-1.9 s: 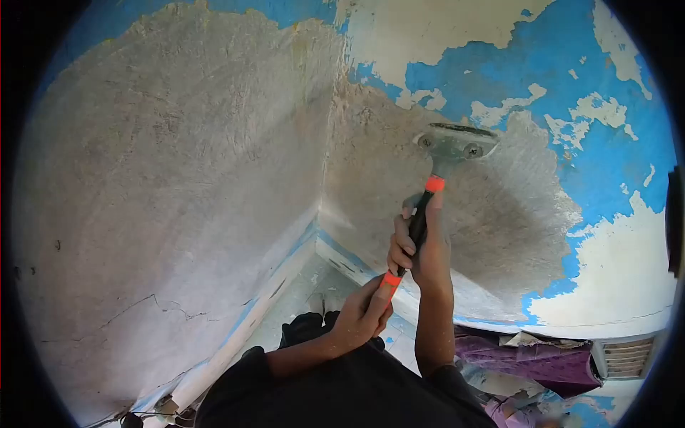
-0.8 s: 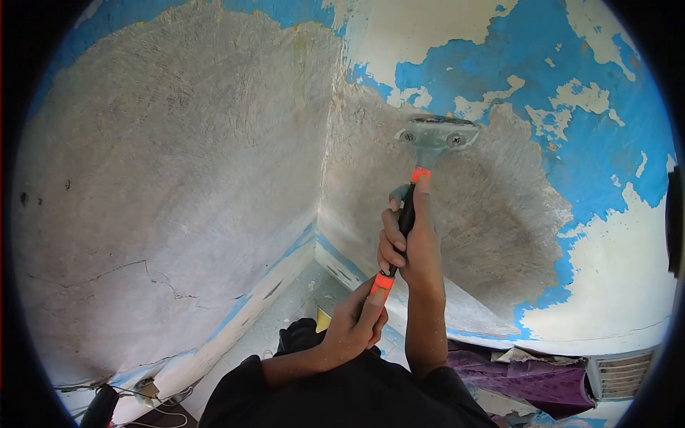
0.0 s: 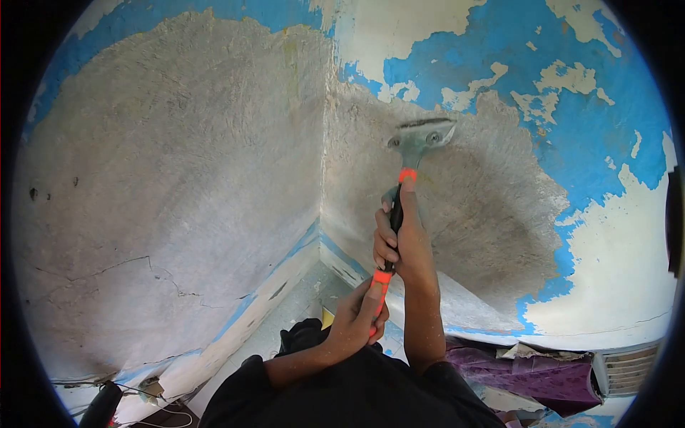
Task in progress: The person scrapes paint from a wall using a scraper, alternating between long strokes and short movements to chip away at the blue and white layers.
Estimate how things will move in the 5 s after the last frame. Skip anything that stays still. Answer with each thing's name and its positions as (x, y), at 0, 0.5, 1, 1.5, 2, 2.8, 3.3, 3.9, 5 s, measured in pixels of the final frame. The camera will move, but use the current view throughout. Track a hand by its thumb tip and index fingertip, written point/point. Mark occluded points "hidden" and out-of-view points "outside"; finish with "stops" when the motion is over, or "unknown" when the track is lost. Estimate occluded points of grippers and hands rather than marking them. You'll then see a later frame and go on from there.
paint scraper with orange and black handle: (409, 173) (404, 162) (416, 175) (407, 162) (400, 166) (397, 168) (389, 157) (394, 165) (390, 161)
left hand: (376, 283)/(392, 282) (373, 277)/(387, 280) (378, 283)/(390, 294) (374, 275)/(389, 273) (368, 276)/(387, 272) (371, 275)/(389, 271) (367, 268)/(384, 271) (367, 275)/(385, 284) (358, 272)/(377, 284)
right hand: (415, 177)/(385, 208) (412, 170)/(382, 201) (422, 178)/(391, 210) (413, 167)/(386, 201) (404, 167)/(378, 202) (398, 170)/(380, 205) (392, 162)/(376, 197) (395, 165)/(378, 202) (390, 160)/(373, 197)

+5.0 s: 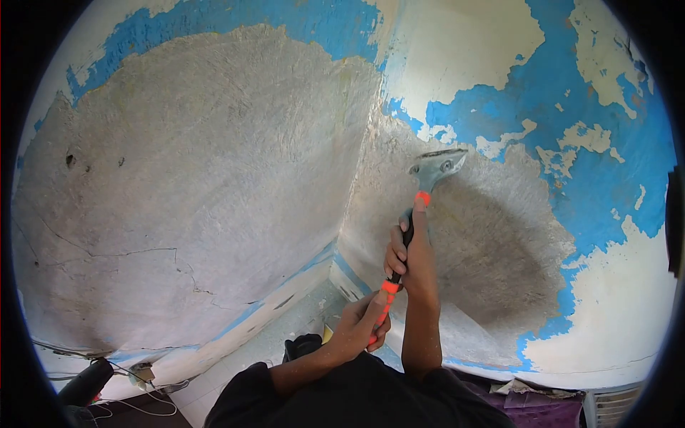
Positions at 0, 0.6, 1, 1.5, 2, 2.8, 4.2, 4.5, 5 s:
paint scraper with orange and black handle: (423, 197) (418, 181) (415, 193) (414, 191) (409, 190) (411, 199) (415, 200) (413, 196) (424, 194)
left hand: (381, 293)/(395, 307) (376, 282)/(395, 289) (372, 290)/(388, 303) (376, 290)/(393, 293) (371, 286)/(389, 286) (372, 292)/(392, 291) (376, 292)/(394, 295) (375, 291)/(393, 293) (386, 293)/(403, 294)
right hand: (425, 196)/(404, 228) (420, 183)/(399, 215) (414, 196)/(395, 226) (412, 195)/(395, 224) (407, 194)/(390, 222) (406, 198)/(391, 228) (410, 198)/(395, 227) (408, 200)/(394, 229) (420, 200)/(404, 230)

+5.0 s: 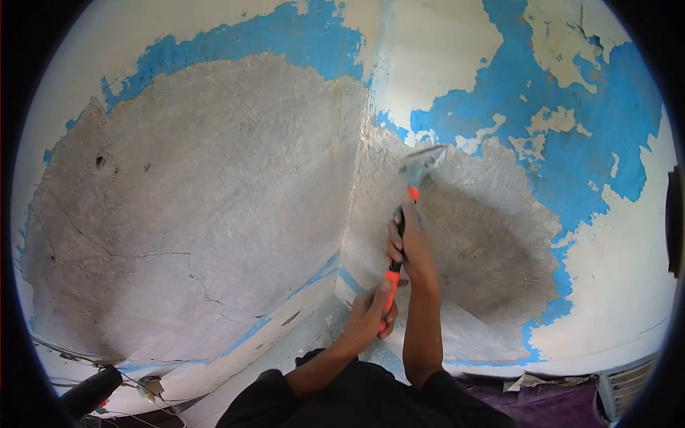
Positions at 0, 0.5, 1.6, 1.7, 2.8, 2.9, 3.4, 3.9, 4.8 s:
paint scraper with orange and black handle: (413, 193) (407, 178) (388, 193) (385, 192) (380, 205) (383, 197) (384, 188) (384, 188) (392, 179)
left hand: (386, 284)/(403, 288) (382, 270)/(400, 273) (345, 258)/(353, 249) (342, 250)/(350, 244) (324, 251)/(343, 254) (325, 247)/(343, 249) (326, 239)/(343, 243) (329, 236)/(344, 237) (331, 227)/(347, 234)
right hand: (410, 198)/(398, 226) (405, 182)/(396, 212) (395, 191)/(366, 204) (394, 186)/(365, 198) (389, 196)/(364, 200) (391, 188)/(366, 195) (390, 178)/(365, 189) (391, 175)/(365, 189) (398, 169)/(374, 185)

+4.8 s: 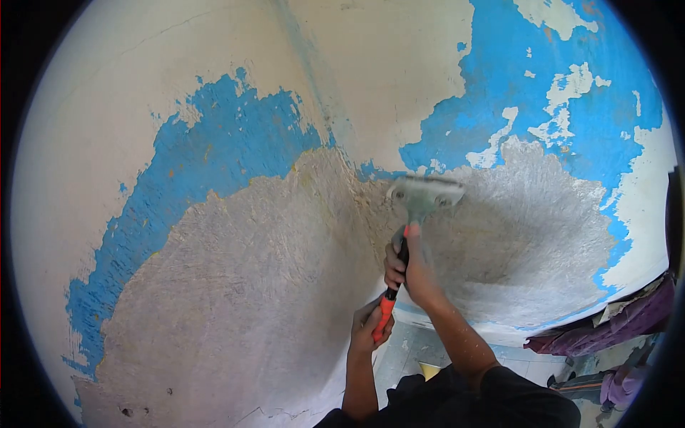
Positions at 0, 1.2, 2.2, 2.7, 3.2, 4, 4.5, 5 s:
paint scraper with orange and black handle: (411, 228) (409, 227) (406, 232) (405, 232) (405, 229) (404, 234) (395, 235) (393, 232)
left hand: (376, 307)/(392, 298) (372, 314)/(391, 303) (369, 313)/(387, 310) (369, 313)/(388, 306) (366, 311)/(382, 305) (366, 312)/(382, 317) (357, 310)/(378, 311) (356, 308)/(376, 311)
right hand: (416, 222)/(399, 250) (411, 223)/(396, 252) (405, 229)/(392, 255) (405, 229)/(390, 256) (405, 229)/(389, 255) (399, 232)/(389, 258) (389, 233)/(381, 259) (386, 230)/(379, 257)

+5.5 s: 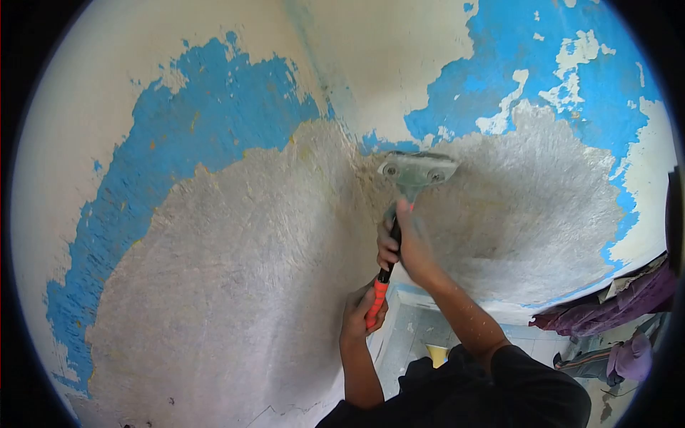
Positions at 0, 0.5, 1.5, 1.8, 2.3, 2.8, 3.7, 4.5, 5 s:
paint scraper with orange and black handle: (407, 203) (411, 206) (420, 205) (413, 218) (406, 221) (407, 222) (428, 210) (432, 211) (437, 201)
left hand: (368, 288)/(385, 290) (367, 283)/(385, 286) (380, 279)/(397, 289) (380, 286)/(397, 294) (377, 289)/(397, 292) (383, 292)/(405, 287) (395, 290)/(415, 303) (395, 293)/(417, 286) (394, 286)/(413, 302)
right hand: (403, 199)/(392, 229) (409, 200)/(395, 229) (411, 198)/(409, 228) (405, 210)/(406, 241) (398, 213)/(400, 242) (400, 214)/(400, 240) (422, 207)/(421, 234) (425, 207)/(422, 234) (433, 195)/(427, 224)

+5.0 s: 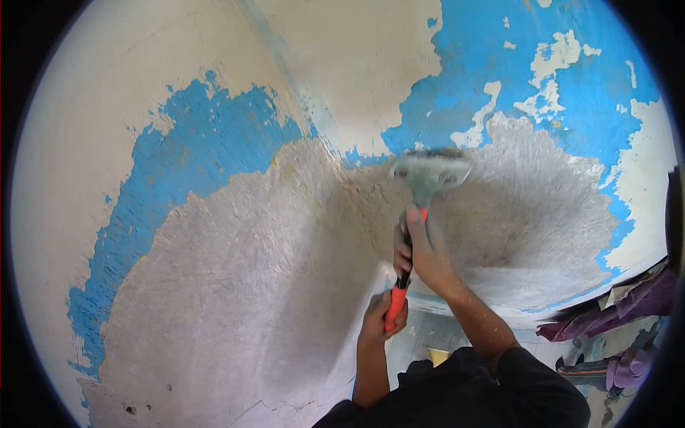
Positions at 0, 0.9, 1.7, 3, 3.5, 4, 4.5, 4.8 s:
paint scraper with orange and black handle: (420, 212) (421, 219) (419, 224) (425, 200) (415, 251) (401, 237) (400, 215) (402, 224)
left hand: (381, 293)/(400, 308) (382, 294)/(406, 297) (380, 298)/(399, 312) (381, 283)/(399, 302) (392, 324)/(413, 316) (376, 317)/(394, 320) (375, 312)/(396, 315) (374, 312)/(394, 313)
right hand: (410, 209)/(406, 236) (409, 213)/(408, 241) (411, 217)/(409, 244) (416, 196)/(409, 226) (406, 248)/(407, 273) (390, 233)/(390, 257) (392, 214)/(389, 243) (396, 220)/(391, 247)

